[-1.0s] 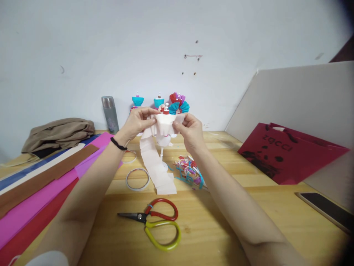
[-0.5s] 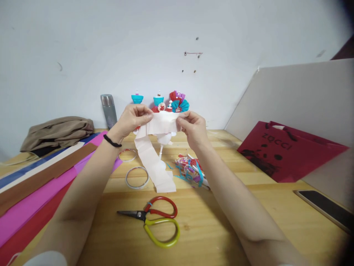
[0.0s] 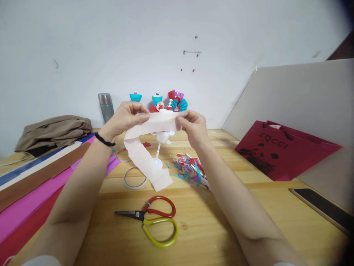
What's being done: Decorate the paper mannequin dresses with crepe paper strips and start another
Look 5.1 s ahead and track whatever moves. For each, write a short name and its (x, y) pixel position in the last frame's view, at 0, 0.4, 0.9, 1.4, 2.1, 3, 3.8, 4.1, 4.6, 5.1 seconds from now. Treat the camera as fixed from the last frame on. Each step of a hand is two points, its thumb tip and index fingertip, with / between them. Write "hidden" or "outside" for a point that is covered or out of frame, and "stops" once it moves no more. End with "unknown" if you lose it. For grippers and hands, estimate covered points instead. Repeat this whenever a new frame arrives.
left hand: (152, 118)/(148, 118) (142, 97)/(145, 116) (148, 114)/(143, 121) (146, 116)/(146, 113) (145, 113)/(142, 115) (145, 117)/(142, 118) (144, 116)/(141, 119) (144, 127)/(143, 127) (142, 119)/(142, 121) (146, 116)/(146, 119)
right hand: (176, 119)/(179, 120) (177, 120)/(179, 121) (176, 119)/(181, 122) (182, 115)/(182, 112) (181, 117)/(184, 118) (181, 119)/(181, 123) (180, 120)/(183, 124) (177, 127)/(183, 130) (176, 124)/(182, 125) (175, 127)/(175, 117)

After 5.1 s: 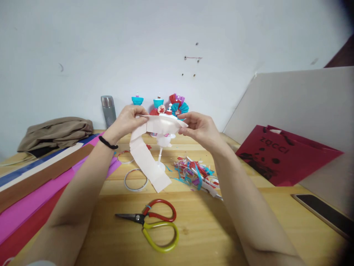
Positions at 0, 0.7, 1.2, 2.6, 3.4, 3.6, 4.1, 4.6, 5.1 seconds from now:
pale pink crepe paper strip: (138, 136) (137, 139) (141, 139) (143, 140) (147, 143) (148, 141) (150, 142) (151, 143) (149, 146)
left hand: (148, 119)/(147, 121) (150, 121)/(147, 122) (153, 127)/(146, 124) (155, 125)/(149, 123) (158, 124)/(152, 123) (163, 124)/(154, 124) (166, 122)/(157, 125) (164, 120)/(156, 124) (158, 119)/(154, 122)
right hand: (177, 130)/(177, 120) (178, 129)/(173, 122) (174, 130)/(171, 126) (171, 129)/(171, 132) (167, 127)/(169, 121) (164, 130)/(166, 126) (163, 131)/(168, 128) (164, 130)/(171, 129) (165, 128)/(176, 134)

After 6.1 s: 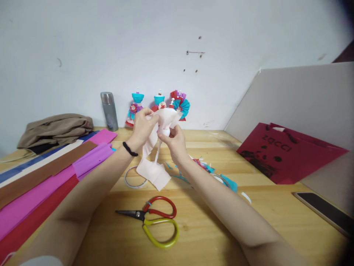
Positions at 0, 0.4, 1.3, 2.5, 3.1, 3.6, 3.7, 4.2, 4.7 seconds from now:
pale pink crepe paper strip: (149, 143) (139, 137) (136, 136) (131, 149) (134, 148) (134, 150) (134, 150) (136, 143) (134, 137)
left hand: (155, 117)/(153, 119) (156, 120)/(152, 119) (150, 120)/(146, 122) (150, 140)/(141, 143) (150, 140)/(147, 139) (159, 142)/(150, 143) (159, 142)/(150, 142) (152, 136)/(144, 136) (150, 126)/(149, 129)
right hand: (158, 133)/(166, 126) (163, 133)/(169, 123) (162, 136)/(161, 125) (165, 137)/(162, 123) (193, 111)/(188, 120) (165, 141)/(176, 147) (166, 141)/(177, 146) (172, 137)/(184, 140) (179, 127)/(187, 129)

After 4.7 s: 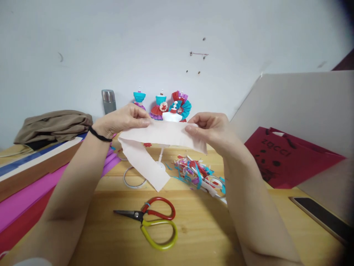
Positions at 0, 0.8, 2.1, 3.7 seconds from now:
pale pink crepe paper strip: (136, 136) (136, 126) (133, 129) (143, 122)
left hand: (152, 125)/(151, 128) (147, 113)/(146, 109) (145, 116)/(148, 113) (154, 103)/(152, 102)
right hand: (182, 128)/(189, 130) (191, 120)/(200, 117) (189, 123)/(191, 118) (176, 148)/(186, 149)

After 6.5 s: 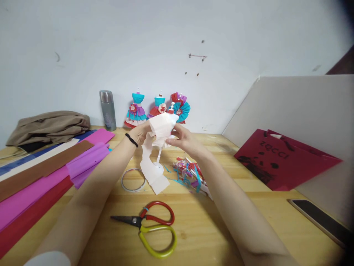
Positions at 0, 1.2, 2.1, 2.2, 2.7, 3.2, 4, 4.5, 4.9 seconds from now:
pale pink crepe paper strip: (149, 140) (157, 143) (156, 144) stops
right hand: (165, 141)/(161, 128) (166, 138)/(166, 133) (166, 138)/(166, 135) (166, 138)/(166, 135) (166, 138)/(166, 134) (166, 138)/(165, 134) (166, 138)/(167, 134) (165, 138)/(164, 133) (165, 138)/(163, 132)

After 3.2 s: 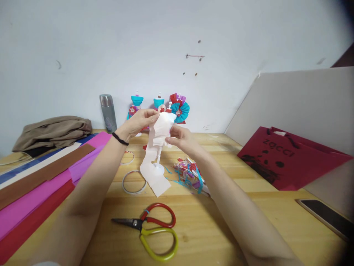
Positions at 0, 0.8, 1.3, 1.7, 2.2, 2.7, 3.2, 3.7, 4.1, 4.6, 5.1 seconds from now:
left hand: (164, 115)/(160, 120) (162, 122)/(156, 122) (159, 126)/(157, 127) (159, 128)/(159, 126) (161, 126)/(159, 124) (159, 125)/(161, 124) (159, 129)/(159, 132) (161, 128)/(158, 132) (166, 122)/(159, 131) (166, 118)/(160, 126) unknown

